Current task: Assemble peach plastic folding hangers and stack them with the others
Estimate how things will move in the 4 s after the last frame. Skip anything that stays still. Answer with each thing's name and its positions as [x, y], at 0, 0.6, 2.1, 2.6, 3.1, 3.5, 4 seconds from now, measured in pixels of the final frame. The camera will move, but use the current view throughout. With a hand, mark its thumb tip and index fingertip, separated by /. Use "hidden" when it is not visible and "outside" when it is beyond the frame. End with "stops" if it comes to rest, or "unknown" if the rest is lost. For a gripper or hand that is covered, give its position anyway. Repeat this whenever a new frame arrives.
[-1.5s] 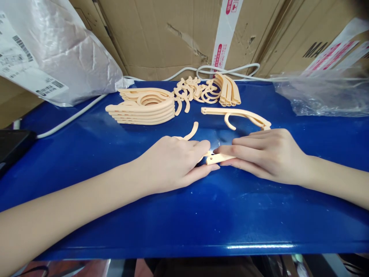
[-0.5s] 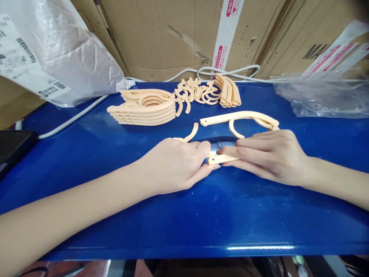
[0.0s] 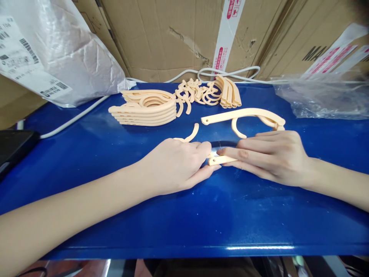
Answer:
peach plastic folding hanger arms: [265, 116] [260, 120] [260, 118] [262, 118] [264, 117] [259, 120] [253, 126]

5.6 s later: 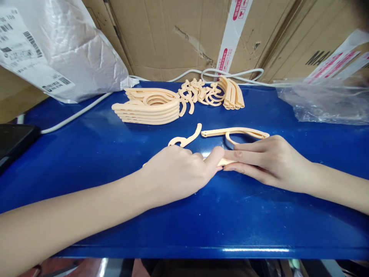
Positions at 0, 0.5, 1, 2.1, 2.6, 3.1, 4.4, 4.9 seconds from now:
left hand: [214, 164]/[207, 162] [214, 159]/[209, 155] [213, 154]/[203, 151] [224, 155]/[206, 156] [222, 166]/[206, 159] [222, 166]/[200, 160] [220, 166]/[200, 163] [222, 167]/[202, 159]
right hand: [232, 168]/[214, 156] [233, 164]/[220, 156] [232, 160]/[220, 153] [231, 164]/[220, 156] stops

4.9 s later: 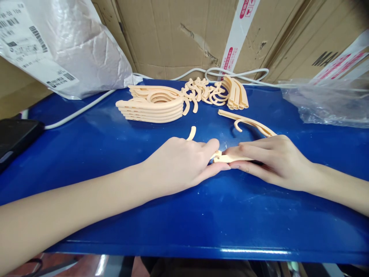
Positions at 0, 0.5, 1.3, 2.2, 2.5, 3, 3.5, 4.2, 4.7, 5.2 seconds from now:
peach plastic folding hanger arms: [263, 129] [263, 128] [261, 129] [257, 131] [256, 131] [259, 130] [258, 129] stops

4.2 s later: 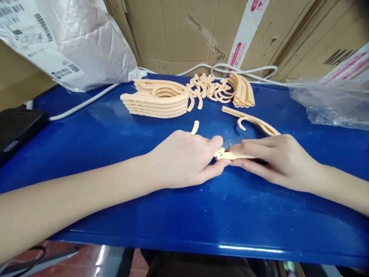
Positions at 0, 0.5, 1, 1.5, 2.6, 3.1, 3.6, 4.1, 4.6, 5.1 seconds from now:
peach plastic folding hanger arms: [266, 127] [265, 127] [263, 127] [262, 128] [267, 123] [270, 120] [267, 124] [266, 125] [260, 131] [260, 131]

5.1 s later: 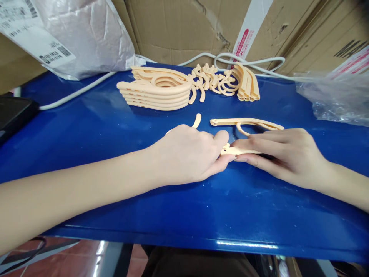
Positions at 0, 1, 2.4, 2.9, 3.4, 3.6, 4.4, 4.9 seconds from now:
peach plastic folding hanger arms: [269, 125] [264, 125] [259, 127] [253, 129] [268, 123] [269, 124] [271, 121] [277, 120]

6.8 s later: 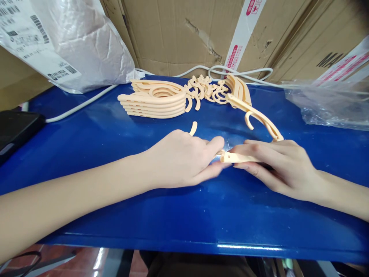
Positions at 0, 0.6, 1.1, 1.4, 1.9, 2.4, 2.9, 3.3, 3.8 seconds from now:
peach plastic folding hanger arms: [269, 125] [271, 127] [273, 125] [274, 123] [276, 122] [277, 123] [279, 123] [283, 122] [282, 124]
left hand: [223, 162]/[208, 158] [227, 163]/[211, 157] [222, 162]/[207, 159] [223, 165]/[208, 162] [226, 164]/[208, 160] [227, 165]/[208, 158] [230, 164]/[212, 159] [231, 161]/[213, 154] [226, 165]/[208, 158]

